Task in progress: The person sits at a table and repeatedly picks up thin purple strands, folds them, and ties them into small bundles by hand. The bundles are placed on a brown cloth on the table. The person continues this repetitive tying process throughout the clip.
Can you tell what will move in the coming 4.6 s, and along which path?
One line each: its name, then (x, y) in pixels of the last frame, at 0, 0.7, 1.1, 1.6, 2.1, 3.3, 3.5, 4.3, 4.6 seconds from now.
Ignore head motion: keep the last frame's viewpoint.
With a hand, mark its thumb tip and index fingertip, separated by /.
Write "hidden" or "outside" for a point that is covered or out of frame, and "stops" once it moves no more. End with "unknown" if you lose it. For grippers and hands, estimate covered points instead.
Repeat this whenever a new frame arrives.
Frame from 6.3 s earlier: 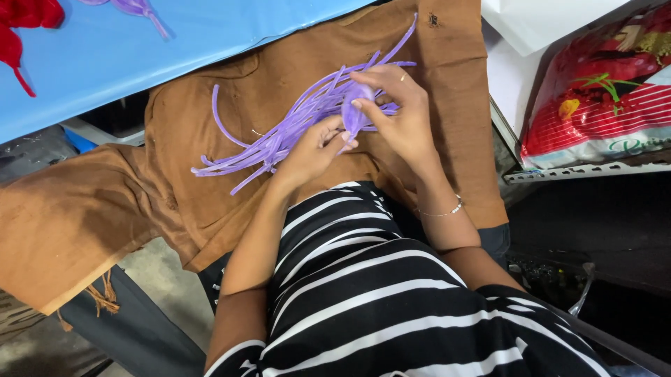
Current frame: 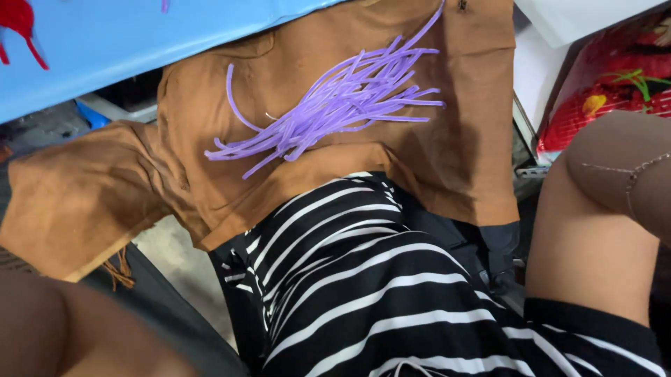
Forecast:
purple pipe cleaner: hidden hidden hidden hidden (369, 109) (325, 138) (308, 130) (361, 138) (360, 137)

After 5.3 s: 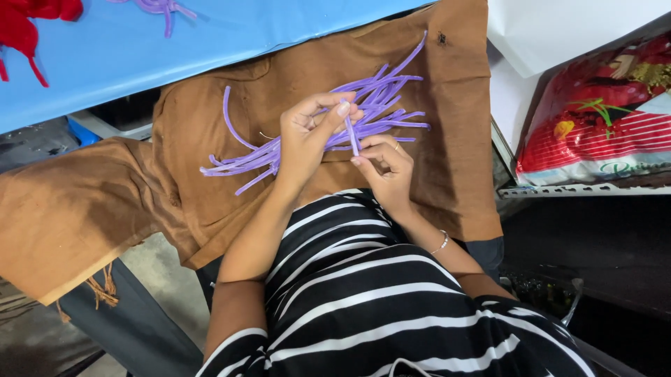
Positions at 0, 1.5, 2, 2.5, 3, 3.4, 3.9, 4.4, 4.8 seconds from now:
purple pipe cleaner: (350, 131) (349, 109) (344, 112) (313, 83) hidden hidden hidden hidden hidden
purple pipe cleaner: hidden hidden hidden hidden hidden (376, 125) (383, 97) (313, 126) (330, 136)
left hand: (348, 105)/(352, 95) (352, 100)/(355, 86) (345, 98)/(348, 83) (316, 89)/(317, 67) (348, 121)/(361, 112) (365, 122)/(379, 119) (307, 100)/(306, 95) (231, 62)/(233, 53) (302, 75)/(315, 65)
right hand: (352, 157)/(359, 157) (364, 123)/(349, 123) (353, 129)/(340, 128) (377, 106)/(366, 98) (379, 104)/(376, 98) (395, 108)/(387, 110) (514, 83)/(510, 68) (396, 200)/(395, 198) (356, 202)/(363, 210)

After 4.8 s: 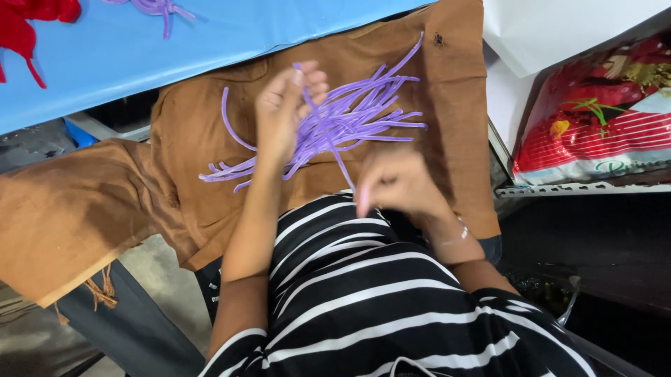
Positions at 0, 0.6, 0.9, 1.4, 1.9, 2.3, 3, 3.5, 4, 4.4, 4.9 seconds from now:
purple pipe cleaner: (328, 136) (343, 146) (343, 141) (351, 144) (345, 145) (351, 122) (335, 97) (341, 99) (340, 100) (333, 95) (344, 109)
left hand: (299, 75)/(313, 66) (344, 104)/(357, 85) (345, 101)/(360, 82) (343, 106)/(357, 82) (341, 112)/(361, 129) (351, 119)/(360, 136) (317, 70)/(329, 67) (318, 74)/(335, 67) (328, 64)/(346, 68) (319, 55)/(337, 53) (335, 71)/(350, 61)
right hand: (354, 200)/(362, 209) (349, 112)/(355, 101) (347, 109)/(354, 105) (338, 109)/(345, 104) (346, 113)/(351, 103) (353, 109)/(358, 98) (354, 138)/(352, 138) (370, 125)/(373, 118) (356, 144)/(356, 138) (348, 144)/(349, 129) (349, 120)/(333, 120)

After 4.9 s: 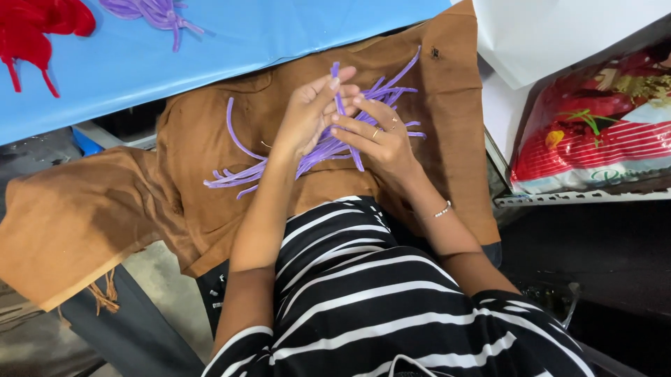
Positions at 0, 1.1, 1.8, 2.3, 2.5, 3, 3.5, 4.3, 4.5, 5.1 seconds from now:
purple pipe cleaner: (345, 117) (345, 95) (348, 123) (360, 106) (355, 105) (346, 113) (353, 101) (278, 81) (297, 83) (304, 74)
left hand: (337, 82)/(351, 73) (347, 93)/(359, 79) (336, 131)/(353, 85) (345, 107)/(343, 94) (361, 123)/(376, 109) (353, 116)/(369, 102) (359, 122)/(373, 104) (292, 101)/(296, 82) (310, 103)/(315, 91) (320, 91)/(321, 87)
right hand: (350, 128)/(335, 128) (342, 111)/(352, 103) (356, 128)/(361, 128) (359, 127)/(358, 135) (355, 131)/(356, 142) (346, 137)/(351, 149) (351, 128)/(352, 140) (312, 131)/(311, 135) (335, 110)/(330, 110) (336, 120)/(333, 125)

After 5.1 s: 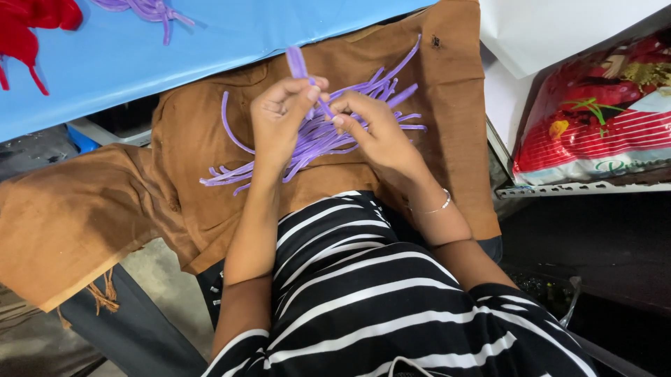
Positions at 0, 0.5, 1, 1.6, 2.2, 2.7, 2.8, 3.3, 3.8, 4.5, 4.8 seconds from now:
purple pipe cleaner: (299, 68) (170, 50) (215, 49) (339, 87) (357, 96) (303, 65) (304, 65) (303, 64) (306, 63) (300, 68) (326, 82)
purple pipe cleaner: (328, 111) (295, 100) (327, 136) (362, 132) (351, 139) (335, 115) (333, 116) (331, 123) (336, 123) (337, 125) (348, 147)
left hand: (316, 86)/(317, 81) (194, 64)/(198, 67) (231, 64)/(231, 62) (357, 111)/(362, 107) (367, 121)/(368, 120) (316, 78)/(326, 74) (318, 79)/(327, 74) (317, 79)/(324, 71) (320, 81)/(329, 74) (311, 83)/(316, 81) (335, 94)/(340, 95)
right hand: (333, 116)/(330, 121) (377, 129)/(374, 126) (451, 175)/(439, 174) (354, 113)/(361, 93) (357, 103)/(366, 105) (350, 141)/(349, 143) (345, 144)/(341, 147) (343, 152)/(341, 155) (348, 151)/(354, 138) (362, 152)/(363, 141) (368, 139)/(357, 134)

